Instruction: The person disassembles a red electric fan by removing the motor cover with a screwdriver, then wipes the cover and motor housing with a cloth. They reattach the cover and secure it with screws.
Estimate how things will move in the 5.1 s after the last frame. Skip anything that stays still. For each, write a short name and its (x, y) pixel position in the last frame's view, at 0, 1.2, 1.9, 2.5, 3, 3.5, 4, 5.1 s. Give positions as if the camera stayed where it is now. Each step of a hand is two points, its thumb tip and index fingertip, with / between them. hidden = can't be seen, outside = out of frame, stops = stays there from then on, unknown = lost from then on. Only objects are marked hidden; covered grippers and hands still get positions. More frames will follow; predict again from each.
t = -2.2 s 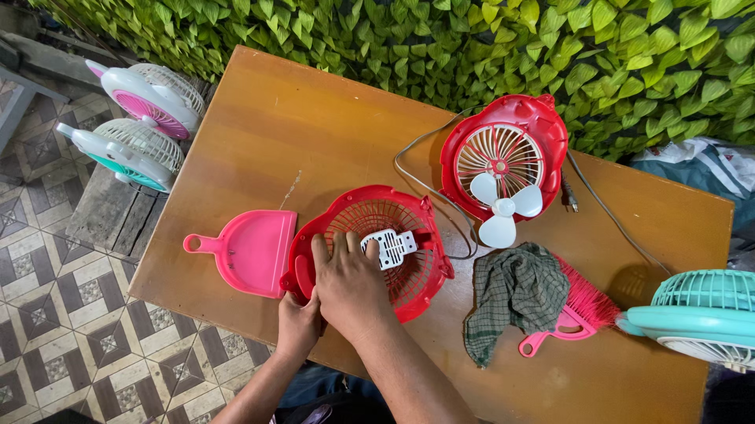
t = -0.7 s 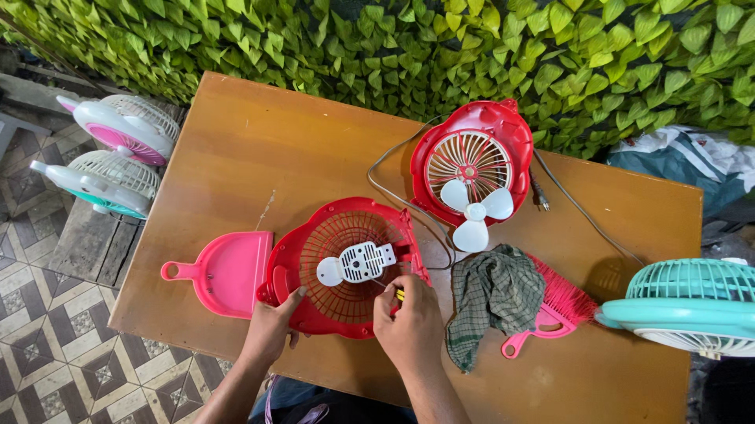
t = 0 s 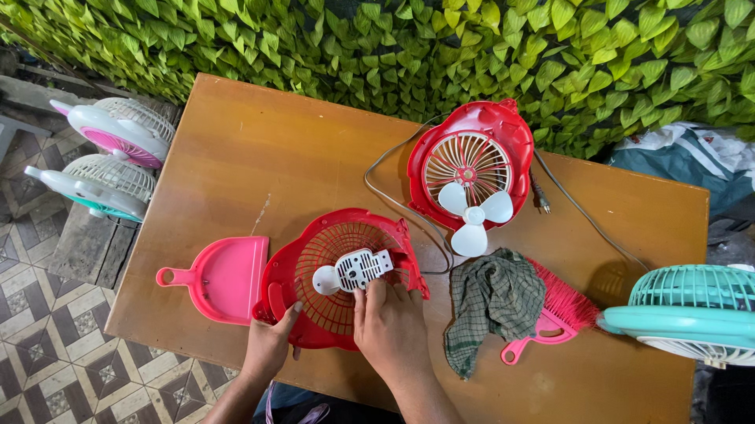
red fan housing with motor: (340, 279) (341, 280) (341, 295) (342, 294) (341, 283) (342, 280) (343, 279) (336, 285)
yellow-handled screwdriver: hidden hidden hidden hidden hidden (375, 264) hidden (366, 281)
left hand: (299, 304)/(297, 306) (299, 307)/(299, 304) (301, 322)/(298, 321) (300, 323)/(298, 319) (298, 314)/(296, 299) stops
right hand: (358, 295)/(371, 300) (366, 313)/(363, 290) (376, 342)/(384, 331) (366, 330)/(377, 325) (358, 313)/(368, 310) (371, 302)/(372, 279) (364, 306)/(360, 267) (363, 292)/(368, 281)

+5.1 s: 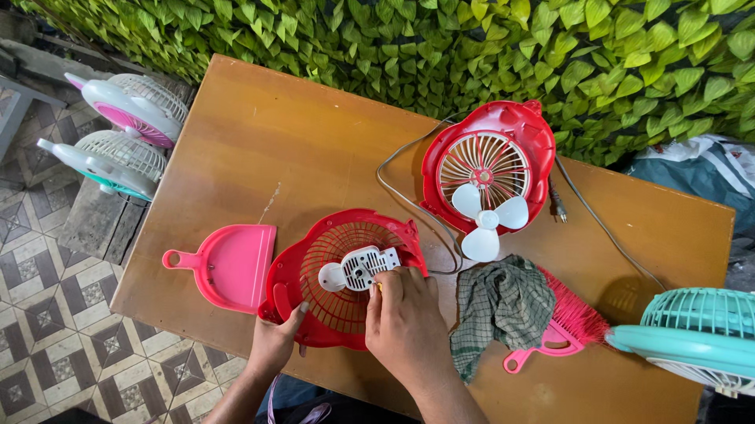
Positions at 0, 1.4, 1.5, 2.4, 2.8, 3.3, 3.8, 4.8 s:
left hand: (306, 303)/(304, 297) (302, 306)/(301, 307) (302, 305)/(301, 305) (302, 296)/(302, 298) (303, 294)/(303, 295) (302, 291)/(303, 293) (303, 290)/(303, 291) (300, 290)/(299, 282)
right hand: (373, 293)/(379, 283) (359, 287)/(368, 276) (356, 285)/(367, 276) (345, 259)/(358, 257) (353, 257)/(371, 253) (348, 262)/(350, 228) (356, 260)/(354, 226) (352, 258)/(359, 221)

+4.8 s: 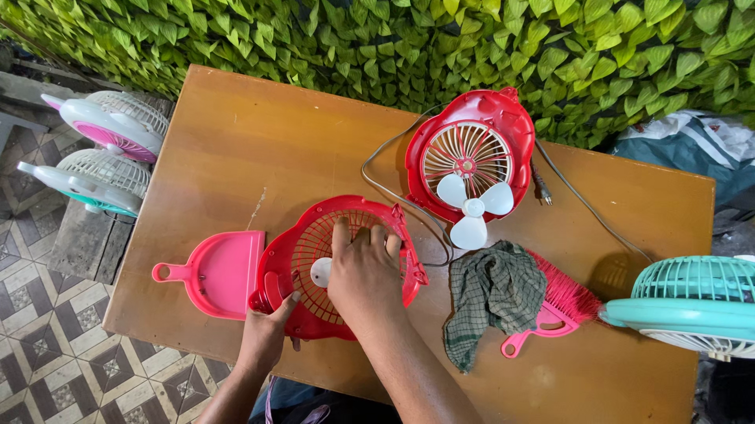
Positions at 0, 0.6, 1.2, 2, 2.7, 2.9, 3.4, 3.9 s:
red fan housing with motor: (339, 269) (337, 267) (354, 266) (341, 267) (337, 274) (336, 266) (342, 218) (341, 220)
white slotted motor cover: (327, 271) (327, 271) (327, 271) (376, 257) (376, 254) (367, 261) (365, 319) (386, 300)
yellow-handled screwdriver: hidden hidden (462, 350) (446, 306) stops
left hand: (295, 295)/(293, 287) (294, 294)/(292, 290) (297, 307)/(236, 271) (364, 284)/(344, 239) (358, 289)/(337, 239) (346, 301)/(319, 245) (354, 362)/(328, 308) (379, 333)/(364, 290)
right hand: (342, 259)/(347, 221) (329, 248)/(346, 223) (459, 347)/(471, 336) (392, 299)/(389, 307) (396, 299)/(392, 312) (395, 290)/(390, 301) (405, 237)/(400, 247) (441, 324)/(442, 304)

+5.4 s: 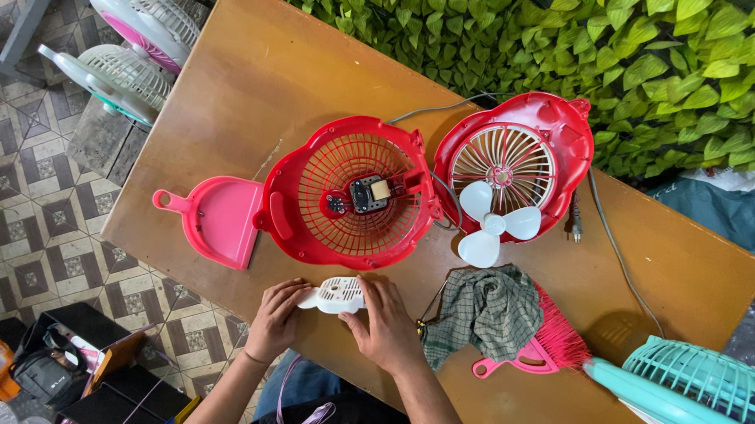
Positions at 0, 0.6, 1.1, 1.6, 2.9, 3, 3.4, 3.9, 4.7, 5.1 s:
white slotted motor cover: (337, 294) (348, 291) (346, 303) (371, 304) (424, 274) stops
left hand: (298, 309)/(306, 287) (311, 297)/(311, 285) (304, 307)/(312, 299) (295, 304)/(308, 301) (303, 298)/(298, 293) (316, 305)/(317, 301) (327, 314)/(334, 312) (305, 304)/(294, 329) (222, 264)/(219, 262) (222, 256)/(222, 249)
right hand: (341, 315)/(361, 278) (377, 288)/(381, 271) (376, 301)/(380, 285) (404, 309)/(399, 300) (377, 283)/(382, 283) (362, 304)/(369, 299) (330, 332)/(331, 320) (339, 276)/(344, 270) (330, 265)/(339, 251) (327, 260)/(335, 257)

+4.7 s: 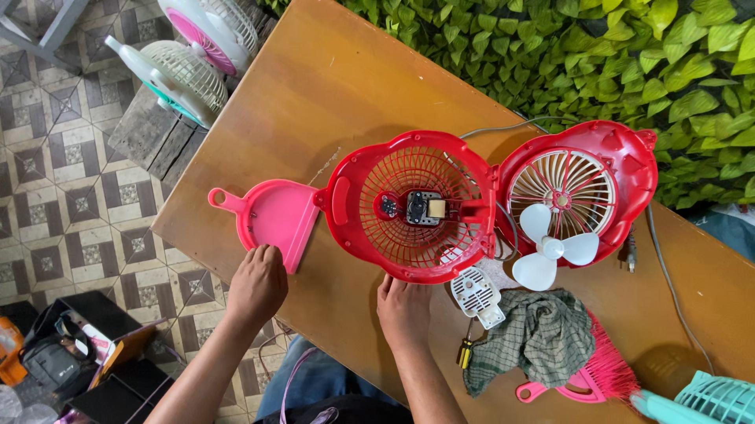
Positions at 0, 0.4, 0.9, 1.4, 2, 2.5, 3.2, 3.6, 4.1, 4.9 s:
white slotted motor cover: (472, 290) (472, 290) (472, 290) (472, 290) (472, 290) (472, 290) (472, 290) (472, 290) (472, 290) (383, 326)
long metal screw: hidden hidden hidden (369, 263) (355, 254) (270, 217) (285, 186) stops
left hand: (278, 266)/(275, 263) (278, 258)/(279, 251) (293, 223)/(304, 200) (279, 220)/(283, 191) (244, 240)/(241, 227) (238, 243)/(229, 226) (229, 238)/(222, 222) (227, 221)/(223, 213) (274, 287)/(279, 285) (353, 326)/(356, 295)
right hand: (387, 277)/(398, 263) (382, 271)/(390, 268) (370, 272)/(376, 270) (371, 271)/(377, 268) (354, 259)/(360, 261) (264, 224)/(275, 225) (272, 227)/(278, 220) (390, 329)/(409, 316) (477, 362)/(504, 357) (395, 319)/(405, 302)

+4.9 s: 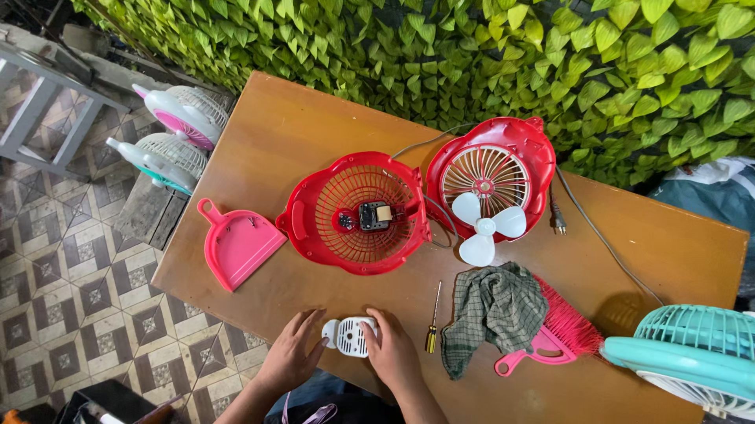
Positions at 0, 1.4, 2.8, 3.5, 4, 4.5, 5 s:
white slotted motor cover: (352, 336) (360, 324) (344, 327) (345, 326) (348, 326) (352, 321) (359, 317)
green checked cloth: (495, 311) (525, 360) (363, 353) (354, 356) (352, 372) (336, 340) (331, 334)
left hand: (324, 341)/(322, 311) (351, 349)/(341, 312) (338, 352)/(336, 310) (339, 350)/(337, 308) (337, 350)/(335, 309) (323, 339)/(329, 310) (316, 347)/(328, 312)
right hand: (361, 326)/(370, 310) (523, 373)/(552, 382) (367, 349)/(377, 314) (362, 361)/(375, 326) (362, 373)/(370, 344) (337, 353)/(333, 326) (333, 353)/(333, 326)

